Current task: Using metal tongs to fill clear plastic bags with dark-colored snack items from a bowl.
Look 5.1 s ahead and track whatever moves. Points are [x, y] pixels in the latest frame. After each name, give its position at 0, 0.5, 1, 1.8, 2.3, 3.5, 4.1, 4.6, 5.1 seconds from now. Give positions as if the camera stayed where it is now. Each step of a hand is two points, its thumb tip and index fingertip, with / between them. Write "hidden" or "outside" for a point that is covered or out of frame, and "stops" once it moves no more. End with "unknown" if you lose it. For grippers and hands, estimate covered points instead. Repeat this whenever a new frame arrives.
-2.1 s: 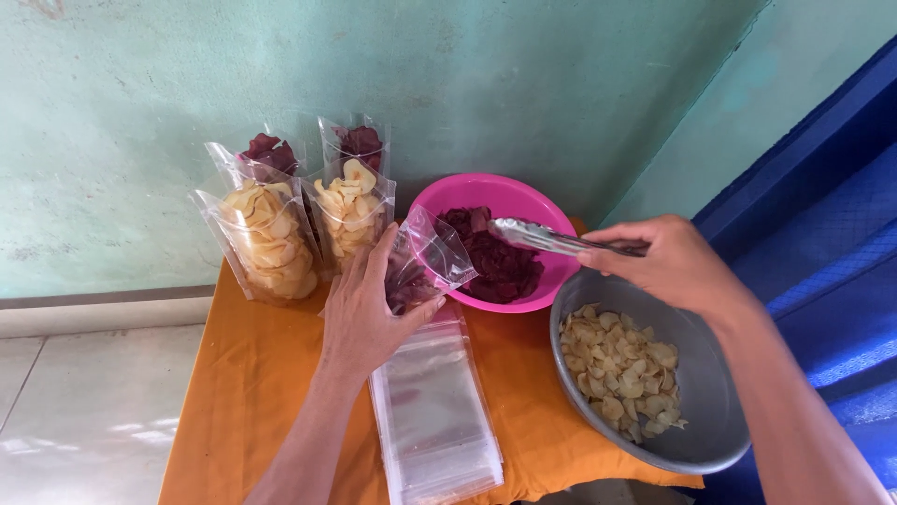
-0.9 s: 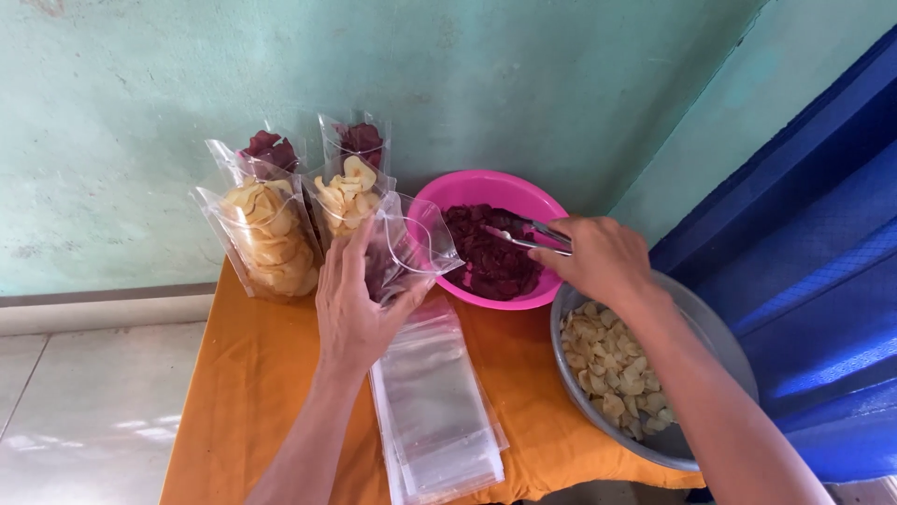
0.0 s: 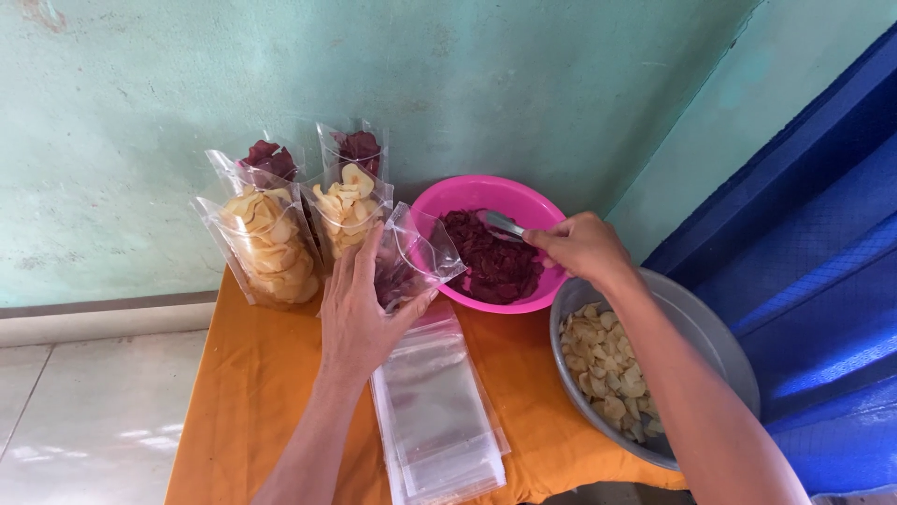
metal tongs: [533, 236] [533, 235] [533, 246] [517, 254] [549, 226] [545, 269] stops
clear plastic pouch partly filled with dark chips: [411, 262] [408, 263] [415, 270] [396, 258] [409, 264] [393, 277] [421, 313] [427, 302] [442, 289]
left hand: [435, 292]/[379, 224] [436, 291]/[380, 224] [442, 296]/[393, 226] [426, 280]/[365, 220] [433, 293]/[378, 221] [454, 313]/[346, 230] [392, 342]/[392, 350] [385, 353]/[387, 350] [387, 368]/[407, 354]
right hand: [524, 239]/[537, 247] [528, 238]/[534, 244] [561, 260]/[544, 249] [509, 265]/[509, 244] [567, 246]/[570, 227] [433, 315]/[422, 326] [451, 337]/[449, 343] [462, 340]/[456, 348] [477, 335]/[468, 342]

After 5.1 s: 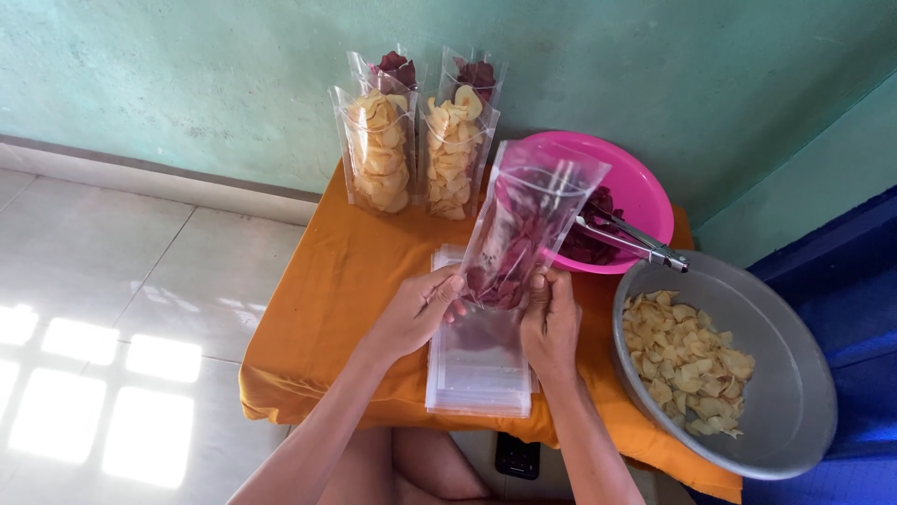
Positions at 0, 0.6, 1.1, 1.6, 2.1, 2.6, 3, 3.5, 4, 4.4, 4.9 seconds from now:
clear plastic pouch partly filled with dark chips: [521, 227] [526, 228] [520, 232] [511, 224] [507, 227] [511, 220] [562, 220] [569, 218] [561, 218] [538, 225] [528, 191]
left hand: [453, 282]/[474, 278] [463, 283]/[473, 270] [451, 272]/[462, 272] [452, 264]/[468, 266] [457, 271]/[470, 273] [468, 281]/[481, 286] [482, 278]/[475, 254] [484, 287]/[468, 243] [485, 288]/[479, 255] [544, 268]/[497, 189] [558, 226]/[497, 118]
right hand: [543, 279]/[532, 284] [542, 285]/[527, 288] [530, 287]/[519, 290] [524, 287]/[520, 287] [527, 285]/[525, 288] [537, 285]/[529, 278] [532, 290]/[549, 269] [530, 280]/[557, 263] [523, 285]/[552, 263] [508, 289]/[537, 276] [510, 291]/[528, 270]

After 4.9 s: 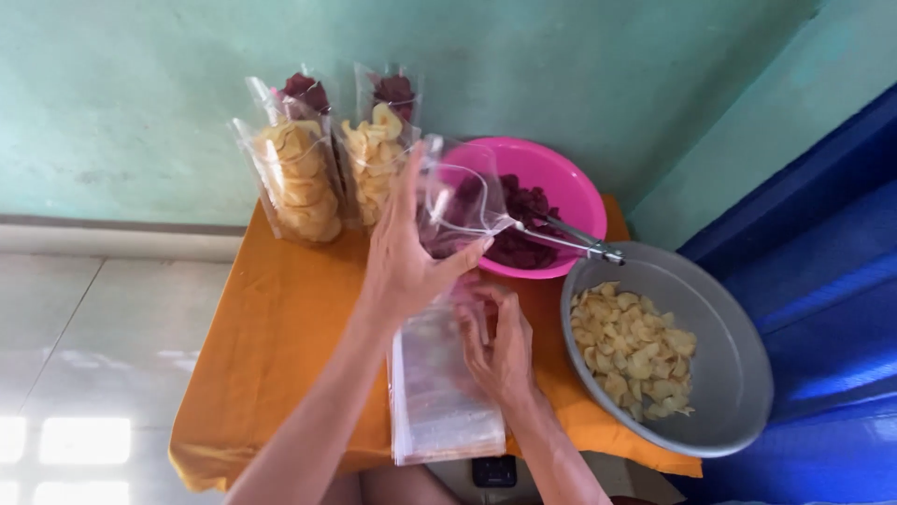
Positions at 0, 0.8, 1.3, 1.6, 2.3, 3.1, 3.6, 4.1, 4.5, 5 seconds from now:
metal tongs: [566, 236] [565, 223] [605, 215] [588, 215] [560, 211] [604, 204] [578, 220] [565, 217] [580, 211] [560, 216]
clear plastic pouch partly filled with dark chips: [457, 210] [433, 221] [440, 224] [439, 227] [444, 228] [442, 218] [439, 217] [439, 220] stops
left hand: [492, 243]/[414, 138] [457, 252]/[433, 159] [462, 255]/[435, 167] [463, 259]/[437, 170] [465, 262]/[438, 171] [457, 240]/[433, 167] [458, 251]/[426, 164] [461, 253]/[430, 167] [465, 261]/[434, 171] [465, 261]/[436, 173]
right hand: [458, 310]/[473, 285] [565, 241]/[572, 205] [640, 229]/[633, 208] [620, 223]/[611, 232] [580, 224]/[574, 208] [629, 223]/[632, 191] [613, 247]/[598, 228] [607, 221]/[584, 217] [623, 224]/[604, 214] [606, 233]/[583, 218]

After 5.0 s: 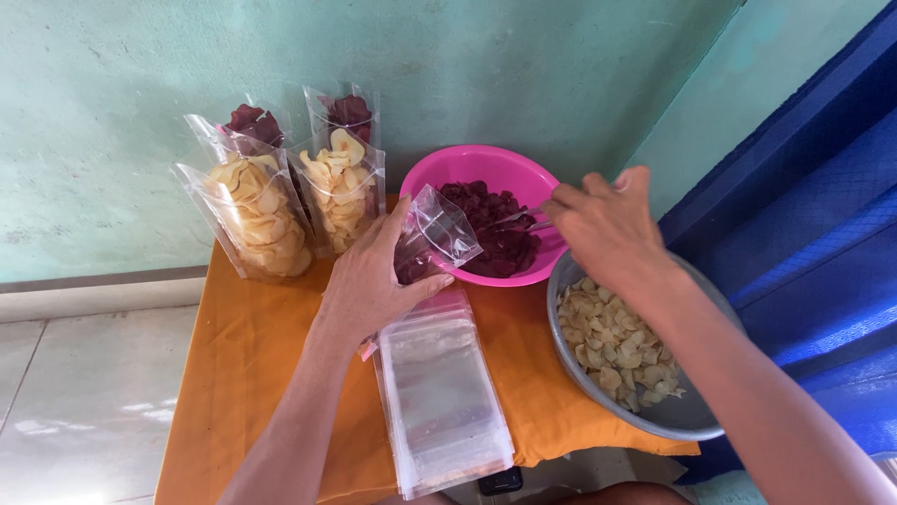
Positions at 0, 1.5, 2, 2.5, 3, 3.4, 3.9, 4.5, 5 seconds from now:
metal tongs: [537, 219] [572, 210] [539, 214] [578, 199] [549, 226] [559, 227] [533, 215] [529, 207] [539, 223]
left hand: [452, 282]/[408, 193] [446, 272]/[394, 187] [448, 272]/[395, 189] [453, 275]/[403, 189] [452, 275]/[397, 188] [452, 276]/[396, 189] [457, 279]/[398, 189] [452, 279]/[400, 189] [450, 266]/[387, 185]
right hand: [584, 232]/[560, 220] [594, 232]/[592, 198] [560, 228]/[552, 215] [605, 212]/[597, 189] [566, 240]/[565, 218] [574, 231]/[568, 223] [564, 222]/[550, 200] [562, 222]/[550, 193] [545, 237]/[549, 227]

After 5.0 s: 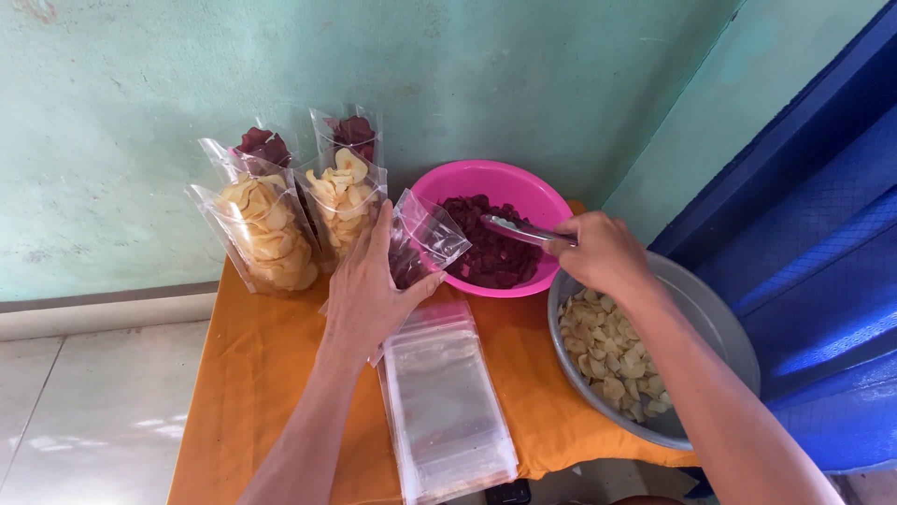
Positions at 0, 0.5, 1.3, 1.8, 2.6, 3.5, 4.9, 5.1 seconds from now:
metal tongs: [535, 234] [546, 233] [520, 237] [546, 240] [546, 263] stops
clear plastic pouch partly filled with dark chips: [416, 247] [420, 247] [432, 260] [429, 253] [430, 291] [456, 295] [425, 284] [433, 284]
left hand: [448, 277]/[387, 200] [448, 279]/[389, 201] [458, 293]/[414, 207] [453, 295]/[406, 202] [396, 311]/[355, 245] [421, 320]/[422, 315] [389, 337]/[396, 333] [389, 338]/[397, 333]
right hand: [542, 247]/[547, 237] [560, 248]/[559, 239] [549, 243]/[532, 228] [566, 255]/[566, 236] [472, 315]/[461, 309] [491, 320]/[482, 318] [465, 318]/[458, 314] [470, 318]/[460, 322]

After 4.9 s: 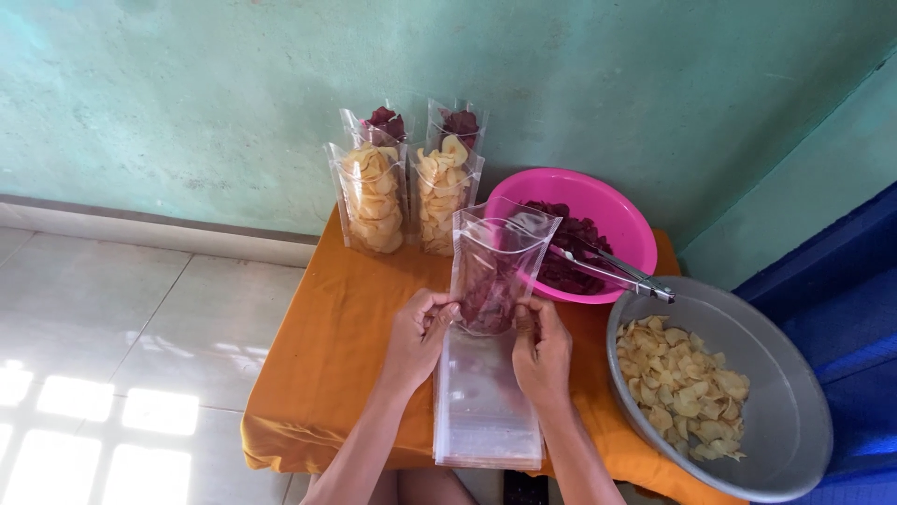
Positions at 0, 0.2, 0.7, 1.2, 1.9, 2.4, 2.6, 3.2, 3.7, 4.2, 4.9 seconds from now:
metal tongs: [614, 272] [614, 272] [614, 272] [614, 272] [614, 272] [614, 272] [614, 272] [599, 255] [610, 222] [618, 218] [613, 227]
clear plastic pouch partly filled with dark chips: [495, 268] [503, 269] [504, 267] [499, 269] [500, 268] [491, 254] [491, 235] [489, 257] [485, 243] stops
left hand: [454, 306]/[459, 305] [454, 306]/[460, 305] [451, 306]/[463, 309] [449, 303]/[461, 309] [451, 302]/[463, 305] [550, 272]/[430, 210] [522, 252]/[453, 180] [525, 296]/[498, 211] [517, 273]/[490, 192] stops
right hand: [524, 308]/[519, 303] [529, 309]/[519, 311] [532, 310]/[520, 318] [534, 310]/[522, 320] [535, 312]/[521, 320] [519, 330]/[500, 323] [520, 329]/[516, 296] [602, 273]/[611, 242] [625, 247]/[624, 226] [636, 239]/[630, 230] [618, 244]/[619, 231]

